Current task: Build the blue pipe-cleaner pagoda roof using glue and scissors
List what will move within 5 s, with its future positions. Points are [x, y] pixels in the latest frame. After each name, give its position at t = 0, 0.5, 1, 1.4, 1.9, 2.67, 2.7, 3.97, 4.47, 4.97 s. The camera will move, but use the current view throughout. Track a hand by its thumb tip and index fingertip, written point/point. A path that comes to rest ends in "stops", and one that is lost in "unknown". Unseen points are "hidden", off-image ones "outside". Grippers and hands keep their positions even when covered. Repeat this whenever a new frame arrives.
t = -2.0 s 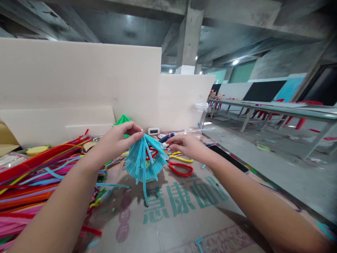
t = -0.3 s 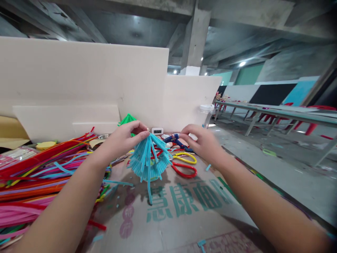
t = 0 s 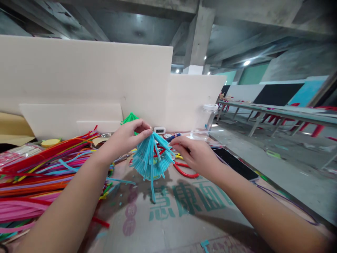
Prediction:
blue pipe-cleaner pagoda: [153, 157] [152, 156] [151, 154] [160, 166] [162, 162] [159, 166] [159, 166] [155, 158] stops
long blue pipe-cleaner piece: [152, 181] [153, 180] [155, 178] [158, 184] [161, 187] [159, 186] [159, 186] [156, 184] [148, 182] [150, 183]
left hand: [153, 130]/[151, 133] [153, 130]/[151, 132] [149, 127]/[148, 122] [185, 147]/[183, 142] [167, 137]/[160, 150] [172, 147]/[167, 159] [172, 146]/[168, 159] [157, 140]/[154, 129] [157, 140]/[158, 129] [156, 140]/[156, 134]
right hand: [174, 146]/[170, 147] [175, 147]/[166, 141] [177, 139]/[172, 138] [180, 137]/[180, 135] [188, 136]/[179, 133] [181, 149]/[174, 141] [181, 150]/[173, 142] [170, 149]/[166, 137] [172, 159]/[168, 157] [172, 160]/[168, 158]

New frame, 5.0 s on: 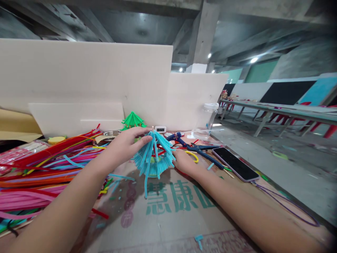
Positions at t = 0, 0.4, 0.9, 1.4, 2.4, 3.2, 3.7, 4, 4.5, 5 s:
blue pipe-cleaner pagoda: [154, 155] [155, 155] [147, 153] [145, 154] [148, 154] stops
long blue pipe-cleaner piece: [146, 178] [147, 177] [151, 176] [152, 176] [153, 176] [154, 177] [159, 184] [153, 184] [156, 182] [153, 180]
left hand: [154, 137]/[154, 131] [155, 141]/[153, 132] [149, 133]/[145, 132] [148, 133]/[144, 132] [151, 135]/[146, 133] [152, 136]/[147, 133] [154, 138]/[149, 134] stops
right hand: [171, 158]/[167, 156] [170, 157]/[168, 157] [177, 139]/[175, 148] [156, 154]/[152, 158] [170, 142]/[170, 145] [155, 158]/[157, 168] [153, 161]/[151, 171] [152, 162]/[153, 171] [153, 160]/[154, 165] [151, 162]/[151, 164]

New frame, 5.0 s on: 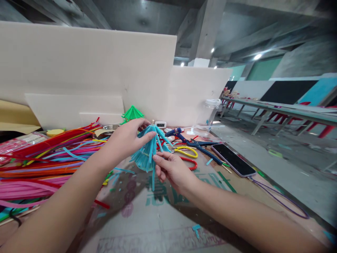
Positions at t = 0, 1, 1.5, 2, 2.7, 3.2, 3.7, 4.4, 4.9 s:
scissors with red and yellow handles: [184, 155] [184, 155] [184, 155] [184, 155] [184, 155] [184, 155] [178, 155] [194, 130] [198, 140]
left hand: [156, 132]/[151, 128] [148, 127]/[145, 124] [148, 127]/[144, 125] [148, 127]/[144, 124] [148, 127]/[144, 125] [148, 127]/[144, 125] [148, 127]/[146, 124] [147, 125]/[147, 122] [156, 148]/[151, 115]
right hand: [153, 155]/[152, 158] [171, 140]/[170, 140] [176, 132]/[175, 137] [173, 137]/[174, 137] [177, 132]/[182, 135] [182, 145]/[178, 140] [183, 160]/[171, 148] [196, 143]/[192, 132] [194, 158]/[184, 143]

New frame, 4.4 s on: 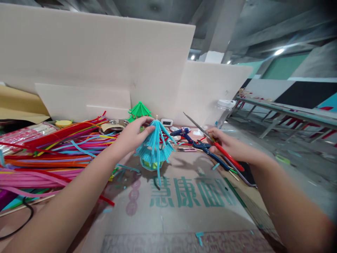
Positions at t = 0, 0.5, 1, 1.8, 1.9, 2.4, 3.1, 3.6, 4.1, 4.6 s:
blue pipe-cleaner pagoda: [155, 145] [160, 147] [163, 148] [160, 150] [159, 149] [159, 149] [165, 153] [167, 155] stops
scissors with red and yellow handles: [213, 141] [215, 155] [214, 155] [222, 161] [222, 158] [221, 168] [206, 147] [211, 146] [216, 147] [212, 147]
long blue pipe-cleaner piece: [158, 170] [160, 174] [157, 172] [159, 175] [159, 174] [159, 174] [156, 176] stops
left hand: [156, 126]/[156, 121] [165, 152]/[162, 115] [160, 150]/[168, 129] [159, 136]/[155, 108] [153, 127]/[150, 111] [146, 122]/[145, 116] [164, 137]/[167, 126] [165, 139]/[170, 129] stops
right hand: [206, 147]/[202, 135] [204, 165]/[193, 146] [201, 162]/[194, 144] [212, 165]/[203, 153] [210, 164]/[202, 156] [215, 176]/[198, 162] [193, 152]/[194, 139] [202, 145]/[200, 137] [210, 143]/[204, 135] [203, 144]/[202, 137]

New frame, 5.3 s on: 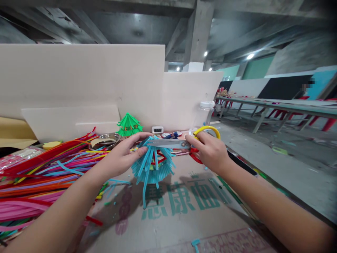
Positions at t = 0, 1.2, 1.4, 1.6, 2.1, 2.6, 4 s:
blue pipe-cleaner pagoda: [153, 162] [144, 157] [145, 157] [146, 158] [147, 157] [147, 157] [142, 156]
scissors with red and yellow handles: [188, 144] [197, 165] [194, 163] [191, 166] [187, 167] [186, 167] [174, 179]
long blue pipe-cleaner piece: [144, 187] [151, 183] [151, 183] [152, 183] [152, 186] [151, 185] [140, 226]
left hand: [148, 148]/[153, 136] [140, 142]/[143, 128] [142, 143]/[145, 129] [144, 145]/[147, 130] [145, 145]/[148, 130] [145, 145]/[149, 130] [138, 138]/[140, 127]
right hand: [195, 142]/[185, 137] [197, 172]/[190, 166] [196, 173]/[187, 169] [192, 176]/[185, 172] [188, 175]/[180, 173] [187, 175]/[181, 172] [174, 171]/[173, 171]

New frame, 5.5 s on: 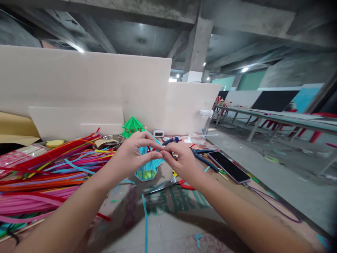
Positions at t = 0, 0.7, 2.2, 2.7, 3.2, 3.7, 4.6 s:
blue pipe-cleaner pagoda: [148, 163] [148, 163] [148, 163] [148, 163] [149, 151] [147, 154] [148, 160]
left hand: [162, 152]/[163, 150] [138, 130]/[138, 137] [124, 129]/[128, 126] [116, 128]/[121, 126] [142, 143]/[141, 141] [143, 154]/[140, 164] [144, 164]/[143, 168]
right hand: [160, 152]/[165, 160] [180, 138]/[173, 137] [168, 156]/[169, 161] [167, 156]/[168, 160] [168, 160]/[167, 162] [166, 139]/[163, 138] [149, 144]/[149, 135]

